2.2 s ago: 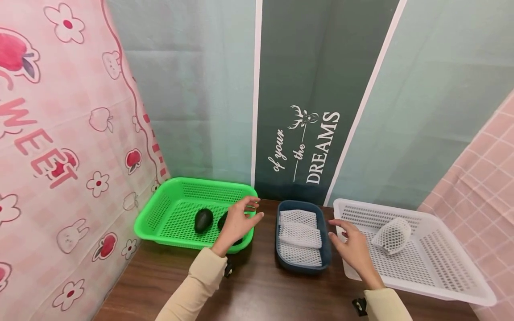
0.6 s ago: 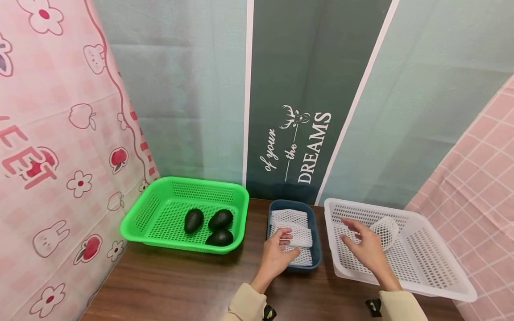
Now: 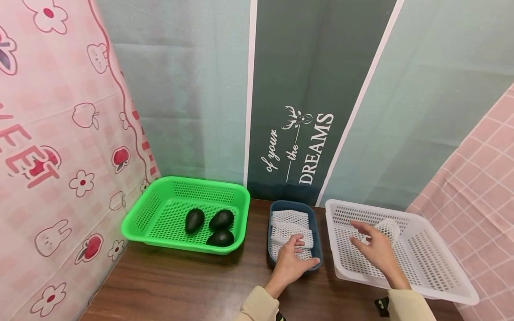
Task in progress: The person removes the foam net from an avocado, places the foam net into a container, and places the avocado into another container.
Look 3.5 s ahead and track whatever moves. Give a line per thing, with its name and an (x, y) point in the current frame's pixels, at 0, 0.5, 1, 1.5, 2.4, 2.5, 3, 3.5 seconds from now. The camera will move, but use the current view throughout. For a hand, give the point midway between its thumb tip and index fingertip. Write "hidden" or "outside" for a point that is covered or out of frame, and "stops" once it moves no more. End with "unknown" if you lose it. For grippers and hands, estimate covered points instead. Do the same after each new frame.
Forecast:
left hand: (319, 251) (329, 257) (333, 258) (336, 259) (348, 260) (349, 259) (352, 260) (355, 259)
right hand: (360, 233) (366, 234) (373, 237) (380, 238) (389, 236) (390, 236) (394, 235) (399, 232)

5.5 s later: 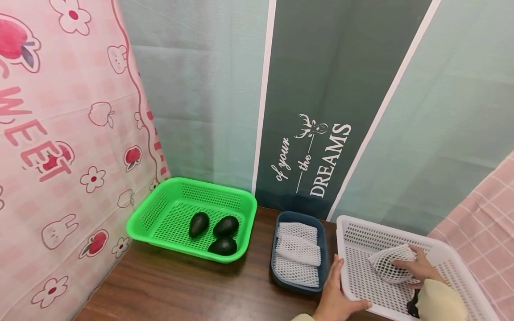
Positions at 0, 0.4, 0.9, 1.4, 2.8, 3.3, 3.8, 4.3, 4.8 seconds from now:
dark green avocado: (393, 266) (391, 269) (390, 268) (392, 265) (401, 248) (406, 239) (406, 238) (395, 239) (382, 243)
white foam net: (393, 264) (393, 268) (392, 267) (393, 264) (404, 247) (409, 239) (410, 237) (400, 239) (390, 244)
left hand: (365, 281) (365, 281) (365, 281) (365, 283) (360, 266) (360, 256) (351, 248) (338, 242) (329, 243)
right hand: (411, 258) (406, 264) (409, 262) (413, 258) (421, 243) (424, 240) (425, 240) (415, 243) (405, 250)

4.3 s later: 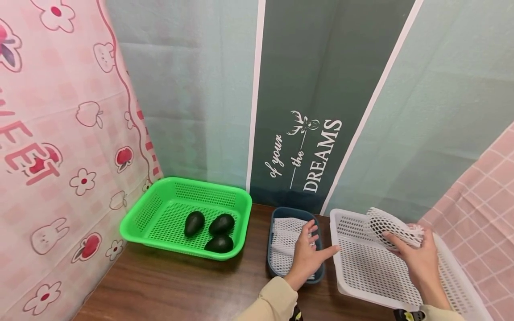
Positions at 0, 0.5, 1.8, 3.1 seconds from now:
dark green avocado: (386, 230) (374, 234) (324, 266) (292, 278)
white foam net: (391, 230) (381, 235) (329, 267) (295, 277)
left hand: (332, 235) (323, 236) (319, 255) (285, 274)
right hand: (405, 233) (395, 240) (345, 272) (313, 279)

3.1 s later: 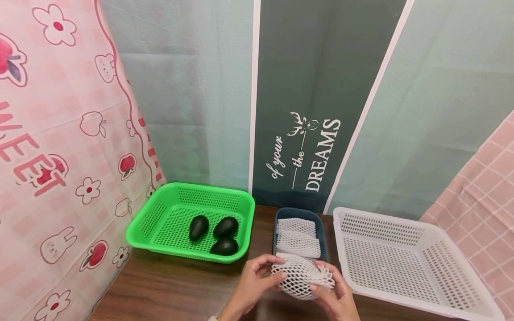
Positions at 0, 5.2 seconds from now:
dark green avocado: (297, 277) (254, 296)
white foam net: (300, 276) (313, 304)
left hand: (290, 273) (259, 300)
right hand: (318, 277) (339, 308)

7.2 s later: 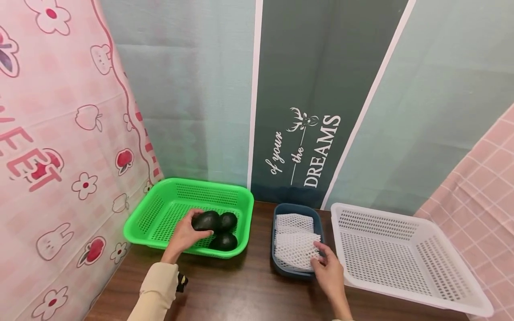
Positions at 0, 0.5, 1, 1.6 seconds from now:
left hand: (211, 224) (212, 229) (211, 236) unknown
right hand: (320, 253) (314, 254) (302, 259) unknown

